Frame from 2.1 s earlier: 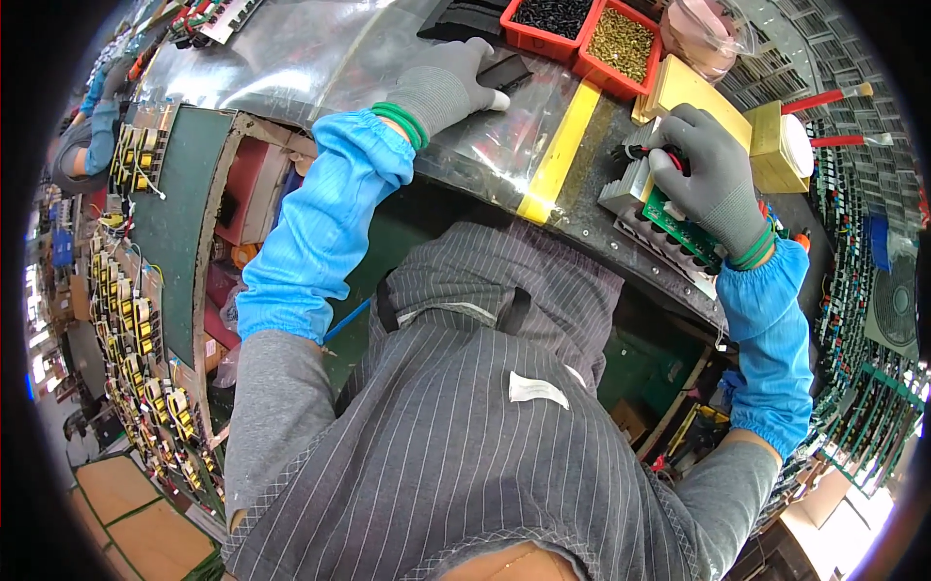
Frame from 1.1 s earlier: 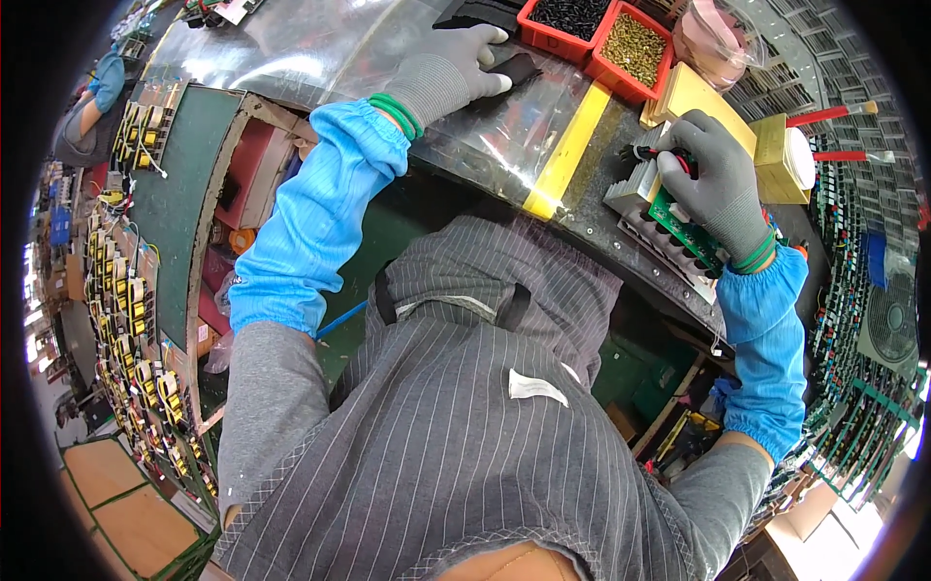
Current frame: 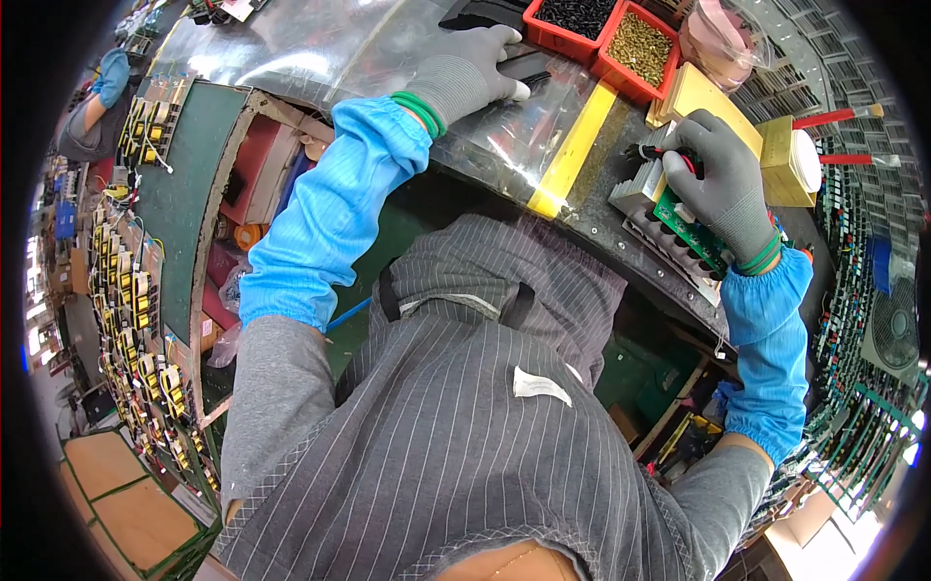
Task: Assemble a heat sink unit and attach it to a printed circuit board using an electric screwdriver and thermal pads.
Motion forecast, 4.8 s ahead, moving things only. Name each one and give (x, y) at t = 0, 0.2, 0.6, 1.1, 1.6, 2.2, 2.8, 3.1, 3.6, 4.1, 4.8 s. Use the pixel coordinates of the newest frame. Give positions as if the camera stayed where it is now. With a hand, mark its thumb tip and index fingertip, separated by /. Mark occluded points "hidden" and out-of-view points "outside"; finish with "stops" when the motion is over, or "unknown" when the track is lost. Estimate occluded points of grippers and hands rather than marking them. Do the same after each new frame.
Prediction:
black plastic end bracket: (521, 68) (527, 62) (641, 138) (658, 163) (639, 185) (640, 178) (641, 170) (634, 170) (622, 156) (596, 131) (624, 163)
orange and black electric screwdriver: (806, 253) (806, 253) (806, 253) (806, 253) (806, 253) (806, 253) (806, 253) (806, 253) (806, 253) (861, 370) (881, 323)
left hand: (523, 92)/(512, 35) (526, 86)/(518, 42) (662, 128)/(664, 111) (679, 127)/(664, 135) (679, 133)/(659, 131) unknown
right hand: (676, 158)/(670, 148) (676, 161)/(672, 149) (677, 157)/(678, 146) (675, 157)/(686, 143) (665, 61)/(655, 43) (646, 49)/(640, 43) (712, 109)/(706, 81) (695, 229)/(707, 205) (761, 305)/(785, 308) (857, 374)/(863, 338) unknown

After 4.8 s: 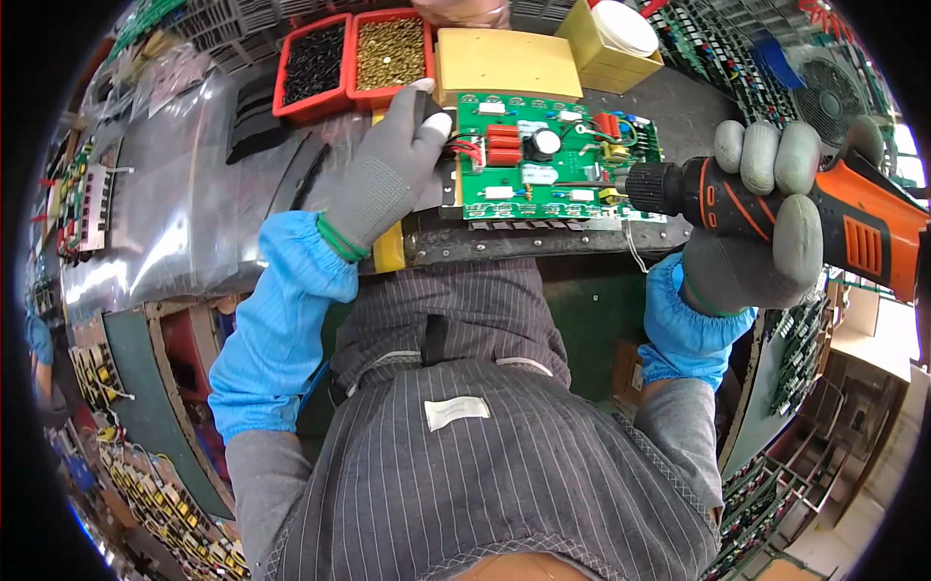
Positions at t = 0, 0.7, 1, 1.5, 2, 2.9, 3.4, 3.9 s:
black plastic end bracket: (433, 171) (440, 176) (446, 181) (450, 179) (451, 178) (453, 180) (451, 177) (433, 168)
orange and black electric screwdriver: (778, 206) (769, 169) (741, 81) (705, 53) (703, 45) outside outside (757, 131)
small brass screws: hidden (447, 98) (454, 101) (466, 107) (468, 110) hidden hidden hidden
left hand: (439, 120)/(424, 83) (440, 123)/(451, 87) (460, 124)/(470, 109) (457, 119)/(462, 113) (456, 118)/(459, 116) (438, 133)/(447, 100) (445, 133)/(443, 106) (420, 148)/(416, 111)
right hand: (792, 225)/(863, 115) (785, 188)/(852, 72) (732, 65)/(797, 5) (660, 19)/outside (665, 9)/outside outside outside (738, 126)/outside

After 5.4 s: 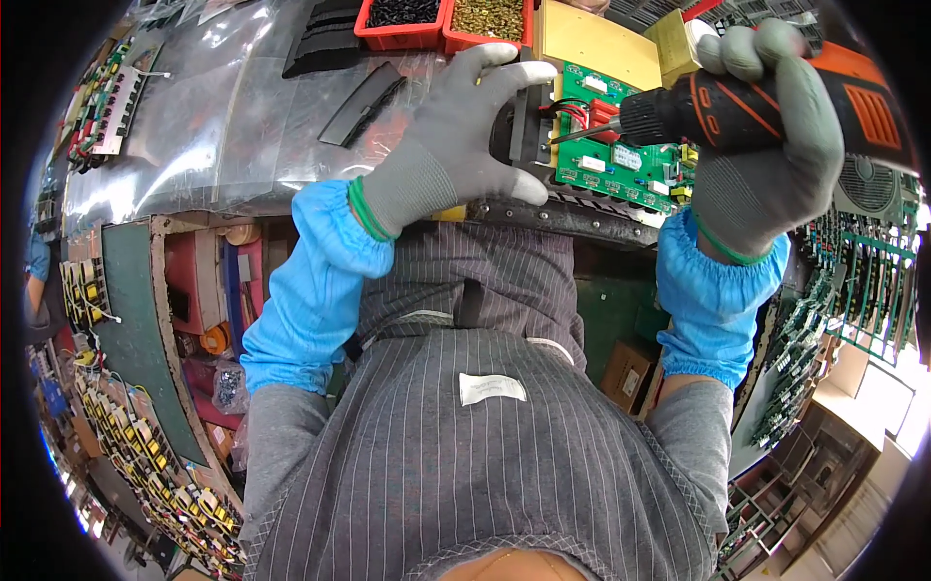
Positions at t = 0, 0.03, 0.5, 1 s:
orange and black electric screwdriver: (771, 109) (760, 100) (731, 53) (790, 113)
left hand: (532, 190)/(544, 70) (531, 189)/(545, 69) (546, 196)/(567, 82) (550, 193)/(572, 66)
right hand: (818, 125)/(787, 58) (809, 116)/(776, 50) outside (805, 60)/(797, 25)

